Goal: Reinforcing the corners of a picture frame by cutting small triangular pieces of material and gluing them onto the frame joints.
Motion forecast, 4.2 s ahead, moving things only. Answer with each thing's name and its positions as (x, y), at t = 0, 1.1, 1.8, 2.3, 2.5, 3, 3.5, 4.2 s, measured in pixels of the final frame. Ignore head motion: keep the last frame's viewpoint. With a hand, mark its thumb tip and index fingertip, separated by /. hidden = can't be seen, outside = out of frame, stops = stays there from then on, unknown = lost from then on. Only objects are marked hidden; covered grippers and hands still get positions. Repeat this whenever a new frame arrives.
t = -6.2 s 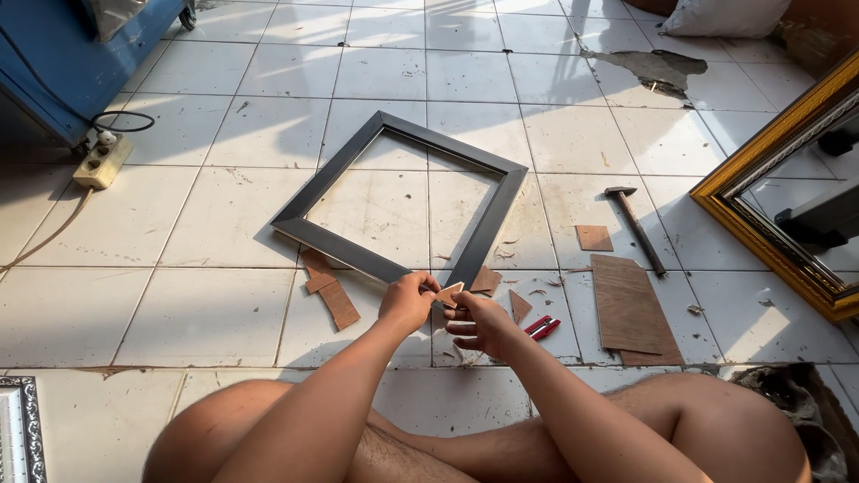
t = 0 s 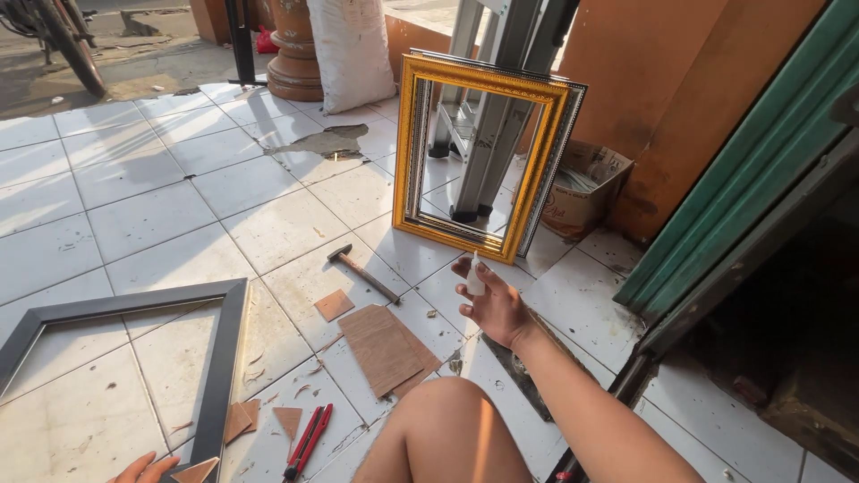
small plywood triangle: hidden hidden hidden (172, 475) (153, 482) outside stops
small white glue bottle: (475, 275) (144, 451) (168, 438) (174, 400) (180, 421) (186, 464) stops
right hand: (478, 265)/(462, 258) (205, 386)/(196, 388) (159, 449)/(158, 438) (178, 416)/(177, 400) (175, 440)/(191, 430) (192, 475)/(209, 454) (192, 476)/(210, 462) (186, 476)/(210, 461)

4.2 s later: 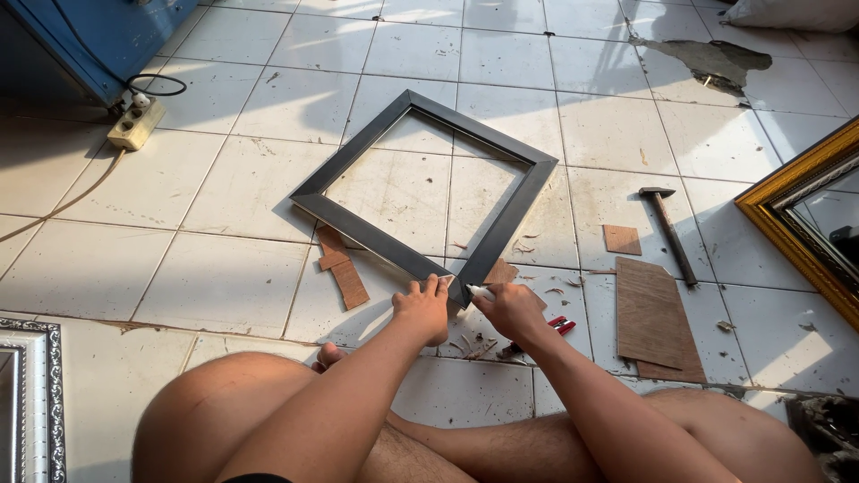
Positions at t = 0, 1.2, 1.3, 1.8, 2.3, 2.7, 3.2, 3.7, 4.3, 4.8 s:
small plywood triangle: (447, 282) (442, 280) (442, 283) hidden hidden hidden (462, 284) (460, 291) (465, 291) (463, 298)
small white glue bottle: (482, 293) (510, 280) (546, 278) (592, 300) (578, 295) stops
left hand: (431, 322)/(439, 283) (435, 300)/(428, 275) (434, 296)/(427, 276) (431, 297)/(429, 290) (433, 304)/(436, 304) (434, 301)/(437, 302) (452, 283)/(458, 277) (444, 286)/(443, 286) (446, 286)/(446, 289) (445, 295)/(453, 291)
right hand: (475, 298)/(488, 299) (503, 285)/(511, 286) (537, 285)/(546, 277) (577, 308)/(591, 293) (592, 321)/(606, 316) (510, 301)/(509, 288) (471, 277)/(472, 273) (475, 281)/(474, 276) (474, 286)/(474, 281) (479, 295)/(478, 286)

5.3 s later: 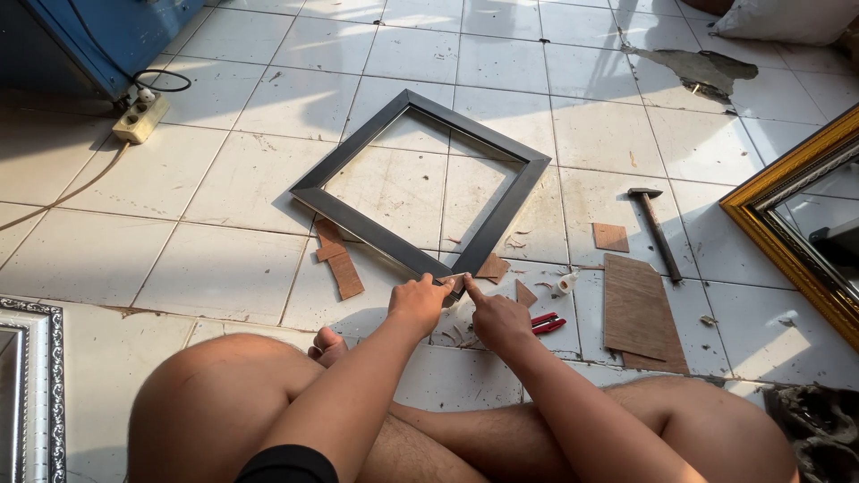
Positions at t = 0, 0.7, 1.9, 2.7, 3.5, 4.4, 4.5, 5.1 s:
dark grey picture frame: (423, 186) (423, 186) (429, 168) (438, 168) (472, 168) (403, 168) stops
small plywood triangle: (455, 282) (453, 279) (487, 248) (553, 217) (609, 202) (524, 150) (523, 150) (525, 157)
small plywood triangle: (525, 295) (525, 295) (525, 295) (525, 295) (525, 295) hidden hidden (506, 283)
left hand: (431, 305)/(450, 289) (421, 281)/(409, 279) (427, 228)/(432, 241) (431, 221)/(422, 214) (370, 181)/(339, 188) (369, 213)/(377, 233) (374, 210)/(377, 233) (416, 232)/(407, 234)
right hand: (484, 310)/(470, 276) (498, 267)/(500, 273) (478, 239)/(473, 252) (511, 225)/(500, 229) (538, 233)/(537, 235) (465, 249)/(473, 244) (480, 265)/(488, 255) (512, 278)/(513, 279)

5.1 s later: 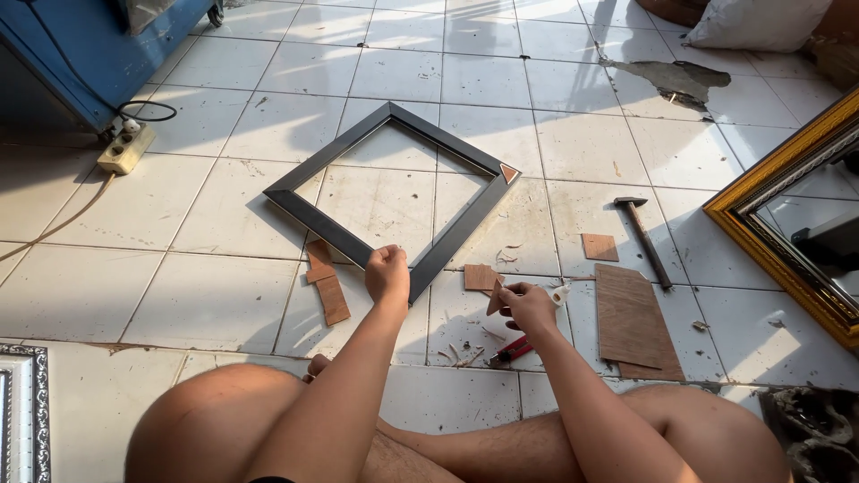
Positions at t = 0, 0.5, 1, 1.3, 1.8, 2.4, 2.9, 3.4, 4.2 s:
small plywood triangle: (497, 298) (459, 306) (467, 299) (467, 308) (456, 316) stops
red utility knife: (515, 349) (513, 350) (504, 307) (506, 312) (494, 311) (480, 328) stops
left hand: (405, 250)/(396, 252) (455, 304)/(456, 321) (459, 309)/(465, 308) (457, 315)/(464, 296) (454, 317)/(467, 331) (447, 316)/(444, 325) stops
right hand: (502, 292)/(504, 292) (531, 349)/(511, 331) (500, 321)/(506, 311) (478, 313)/(482, 310) (476, 312)/(479, 313) (480, 332)/(488, 340) stops

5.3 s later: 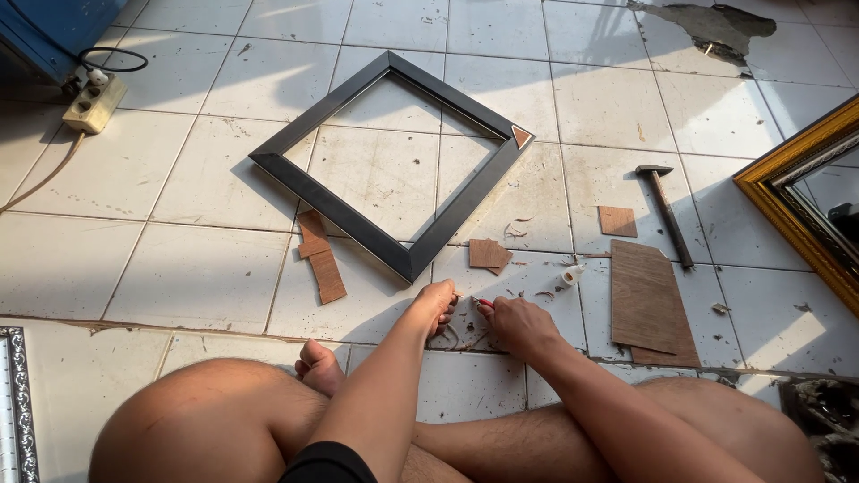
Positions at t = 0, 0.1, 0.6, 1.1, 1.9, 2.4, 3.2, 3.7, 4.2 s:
small plywood triangle: (455, 294) (459, 296) (457, 295) (458, 292) (463, 296) (480, 292) (464, 283) stops
red utility knife: (486, 305) (498, 293) (482, 309) (479, 307) (508, 298) (511, 296) (490, 301) (489, 300) (492, 288)
left hand: (454, 289)/(449, 297) (455, 292)/(450, 300) (454, 288)/(452, 297) (455, 288)/(451, 297) (461, 291)/(454, 303) (488, 296)/(485, 306) (454, 280)/(464, 296) (454, 283)/(459, 290) (449, 281)/(458, 290)
right hand: (481, 301)/(501, 320) (490, 294)/(508, 314) (477, 306)/(492, 328) (474, 304)/(488, 325) (501, 296)/(508, 322) (490, 295)/(493, 307) (489, 299)/(501, 313) (483, 297)/(498, 315) (488, 283)/(505, 300)

